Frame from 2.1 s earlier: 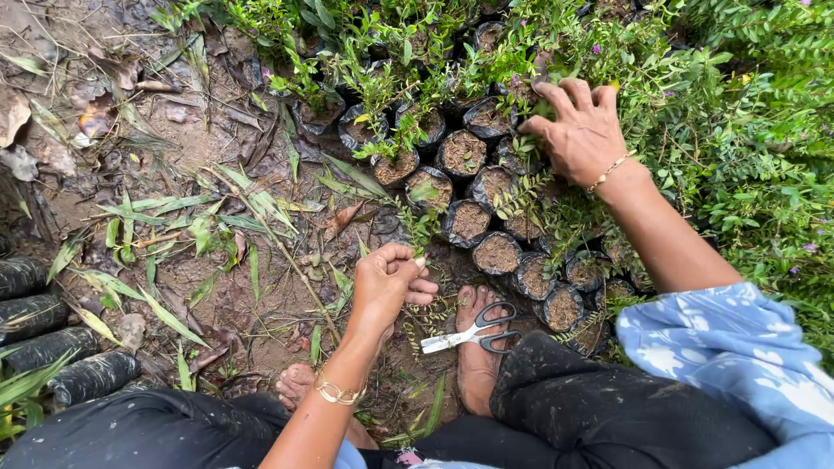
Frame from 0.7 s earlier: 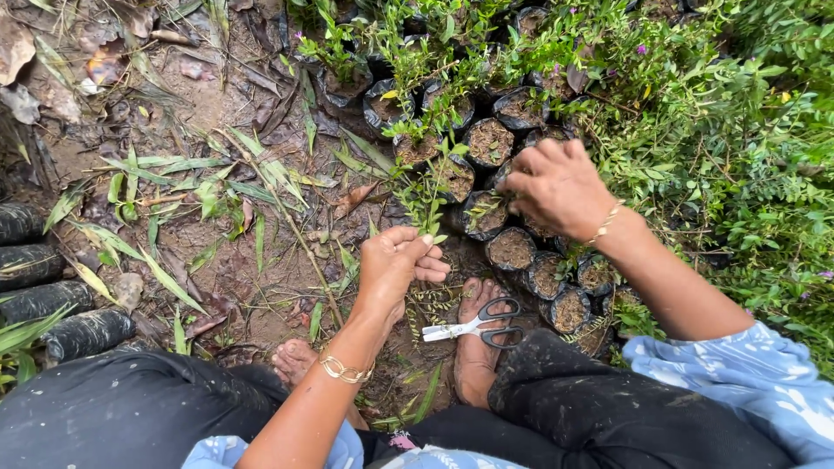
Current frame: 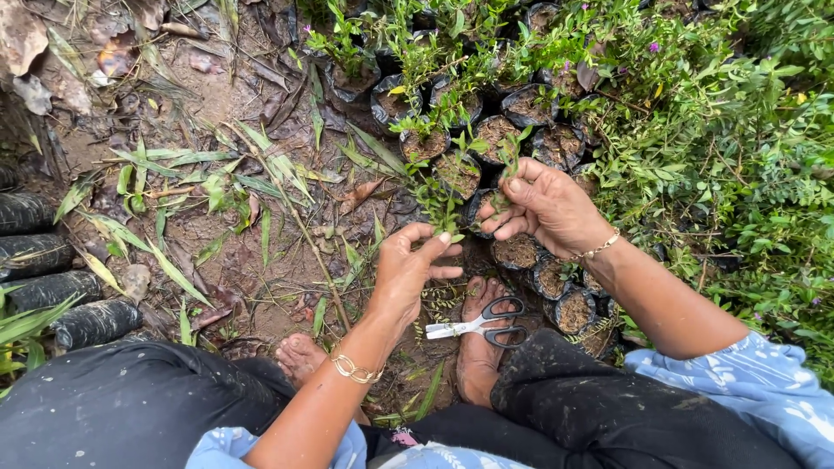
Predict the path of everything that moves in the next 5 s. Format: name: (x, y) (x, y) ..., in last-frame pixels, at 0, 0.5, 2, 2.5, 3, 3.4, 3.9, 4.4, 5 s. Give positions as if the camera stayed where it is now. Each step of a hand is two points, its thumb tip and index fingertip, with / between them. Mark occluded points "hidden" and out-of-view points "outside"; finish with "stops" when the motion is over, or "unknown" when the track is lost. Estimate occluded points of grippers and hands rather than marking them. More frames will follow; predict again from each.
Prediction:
bunch of leafy green cuttings: (438, 208) (442, 214) (455, 202) (471, 202) (466, 203) (269, 147) (255, 143) (321, 133) (335, 135)
loose pile of leafy branches: (645, 150) (645, 150) (645, 150) (645, 150) (645, 150) (629, 186) (618, 210) (678, 236) (678, 236)
left hand: (443, 236)/(444, 235) (444, 240)/(444, 241) (440, 249)/(445, 250) (456, 251)/(460, 251) (458, 263)/(451, 272) (317, 183)/(323, 169) (322, 207)/(319, 210) (366, 201)/(365, 197) (366, 202)/(370, 202)
right hand: (512, 184)/(506, 186) (487, 214)/(471, 193) (545, 221)/(552, 210) (488, 249)/(497, 242) (481, 232)/(497, 210) (533, 181)/(535, 140) (627, 160)/(625, 126) (662, 165)/(646, 144) (637, 140)/(635, 146)

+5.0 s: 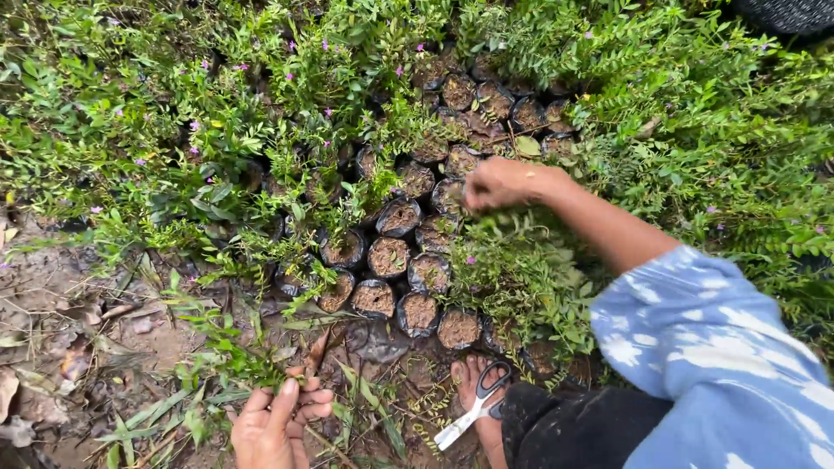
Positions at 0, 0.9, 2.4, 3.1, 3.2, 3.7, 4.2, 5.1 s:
bunch of leafy green cuttings: (235, 349) (240, 353) outside (47, 426) (81, 417) (238, 372) (266, 337) (267, 341)
long thin wooden stick: (321, 440) hidden (280, 425) (176, 401) (197, 325) (332, 229) outside outside
left hand: (288, 385)/(295, 380) (291, 386)/(299, 380) outside/(17, 457) (146, 455)/(154, 444) (185, 454)/(194, 442) (310, 410)/(322, 397) (315, 375)/(319, 375) (310, 386)/(318, 383)
right hand: (477, 205)/(480, 209) (489, 177)/(491, 182) (290, 412)/(278, 423) (199, 347)/(169, 378) (227, 322)/(182, 348) (325, 362)/(282, 313) (472, 42)/(465, 45) (428, 54)/(437, 54)

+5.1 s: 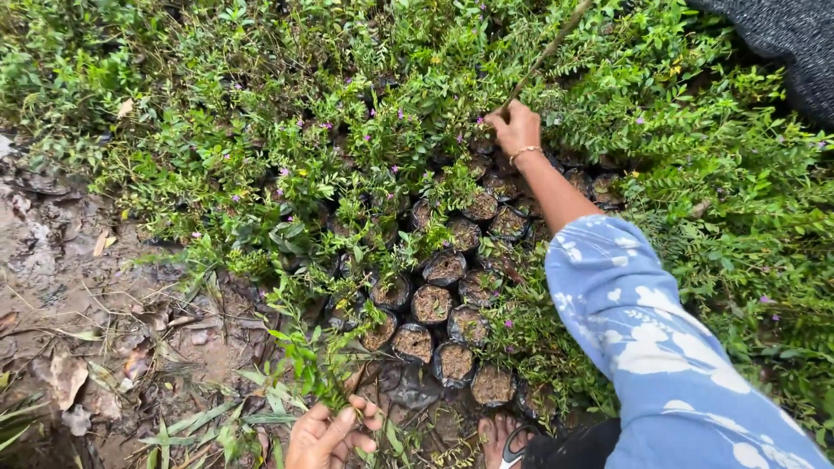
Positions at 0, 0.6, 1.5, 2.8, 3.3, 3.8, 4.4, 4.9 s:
bunch of leafy green cuttings: (315, 365) (357, 368) (479, 326) (488, 327) (481, 332) (479, 336) (469, 332) (453, 340)
long thin wooden stick: (541, 59) (532, 98) (616, 99) (631, 156) (546, 120) (580, 137) (517, 121) (487, 144)
left hand: (348, 415)/(356, 413) (381, 418)/(389, 415) (484, 377)/(489, 375) (493, 382)/(495, 382) (490, 385)/(495, 380) (488, 388)/(492, 386) (481, 382)/(484, 383) (469, 388)/(472, 380)
right hand: (488, 118)/(496, 119) (514, 162)/(508, 161) (568, 153)/(562, 155) (583, 174)/(599, 179) (513, 168)/(516, 171) (515, 167)/(523, 174) (480, 154)/(485, 154) (525, 205)/(535, 183)

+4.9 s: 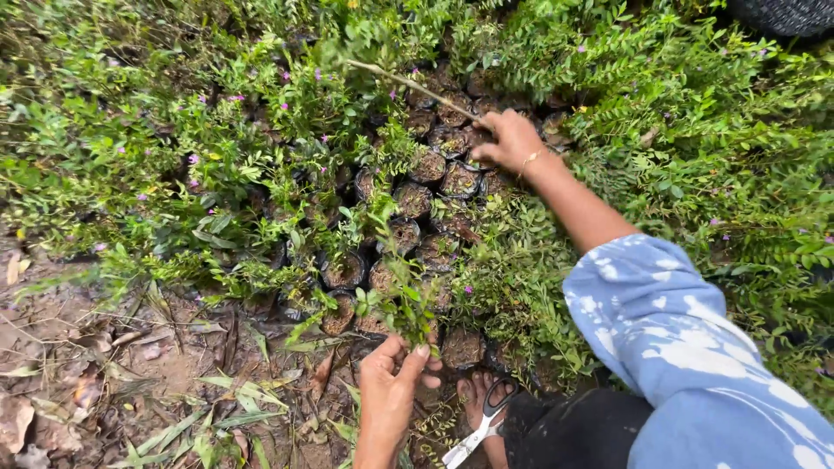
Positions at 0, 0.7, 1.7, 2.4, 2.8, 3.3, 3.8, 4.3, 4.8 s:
bunch of leafy green cuttings: (407, 306) (424, 308) (450, 287) (440, 291) (425, 263) (330, 284) (286, 300) (396, 240) (455, 43)
long thin wooden stick: (424, 91) (479, 69) (545, 65) (498, 78) (425, 90) (471, 102) (332, 467) (387, 426) (387, 426)
left hand: (428, 352)/(431, 343) (438, 356)/(443, 347) (463, 331)/(469, 327) (454, 336)/(458, 332) (439, 309)/(445, 307) (382, 329)/(384, 315) (348, 347)/(356, 328) (388, 310)/(382, 283) (437, 266)/(414, 229)
right hand: (472, 153)/(481, 127) (522, 137)/(518, 130) (521, 105)/(513, 105) (476, 97)/(471, 100) (416, 153)/(418, 153) (443, 126)/(446, 137) (416, 391)/(425, 385) (400, 297)/(399, 275) (449, 73)/(454, 83)

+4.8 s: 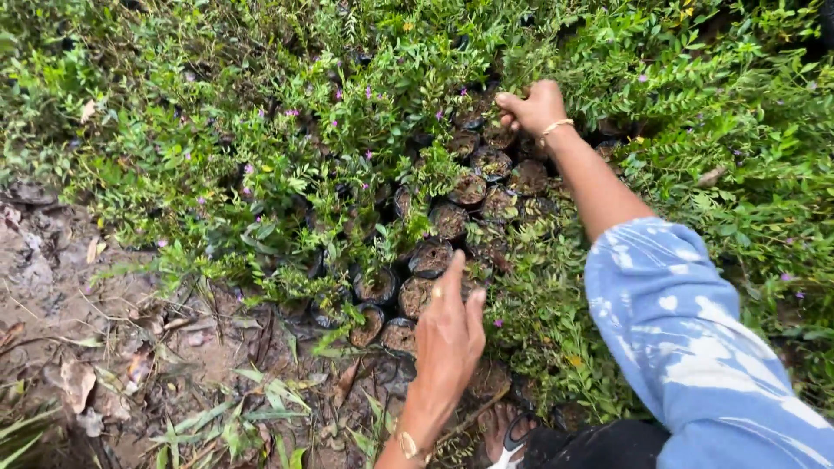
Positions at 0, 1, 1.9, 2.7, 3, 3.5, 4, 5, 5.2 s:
bunch of leafy green cuttings: (511, 72) (486, 73) hidden hidden hidden hidden hidden hidden hidden
bunch of cuttings with a purple flower: hidden hidden hidden (463, 258) (412, 267) (431, 258) (366, 259) (421, 270) (421, 257)
left hand: (474, 290)/(455, 250) (482, 307)/(475, 275) (507, 325)/(508, 290) (463, 321)/(467, 306) (421, 316)/(426, 305) (438, 321)/(436, 301) (388, 314)/(395, 307) (435, 326)/(438, 324) (428, 321)/(434, 315)
right hand: (502, 100)/(506, 110) (491, 104)/(486, 102) (550, 292)/(540, 268) (460, 285)/(464, 288) (485, 282)/(492, 271) (476, 303)/(469, 305) (437, 281)/(440, 236) (436, 301)/(454, 297) (448, 297)/(466, 301)

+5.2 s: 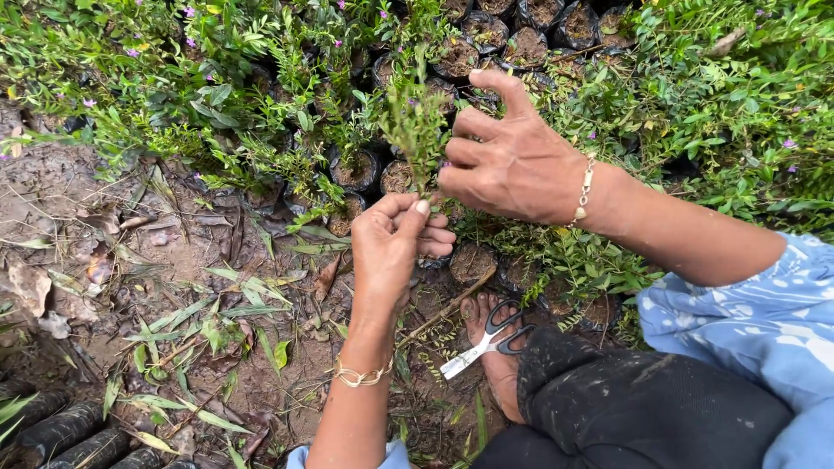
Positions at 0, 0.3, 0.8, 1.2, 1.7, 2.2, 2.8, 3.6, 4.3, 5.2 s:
bunch of cuttings with a purple flower: (414, 130) (414, 129) (353, 132) (363, 139) (398, 141) (366, 126) (389, 137) (447, 151) (346, 140) (394, 137)
left hand: (423, 208)/(430, 203) (429, 208)/(435, 208) (375, 199)/(377, 196) (393, 202)/(396, 198) (424, 200)/(427, 200) (377, 195)/(379, 185) (404, 199)/(404, 195) (425, 218)/(433, 211) (362, 206)/(362, 207) (397, 203)/(401, 196)
right hand: (449, 174)/(472, 177) (454, 177)/(475, 181) (448, 202)/(482, 151) (480, 150)/(481, 157) (458, 191)/(459, 184) (454, 151)/(442, 141) (460, 193)/(456, 173) (448, 218)/(472, 226) (484, 171)/(486, 151) (431, 190)/(425, 188)

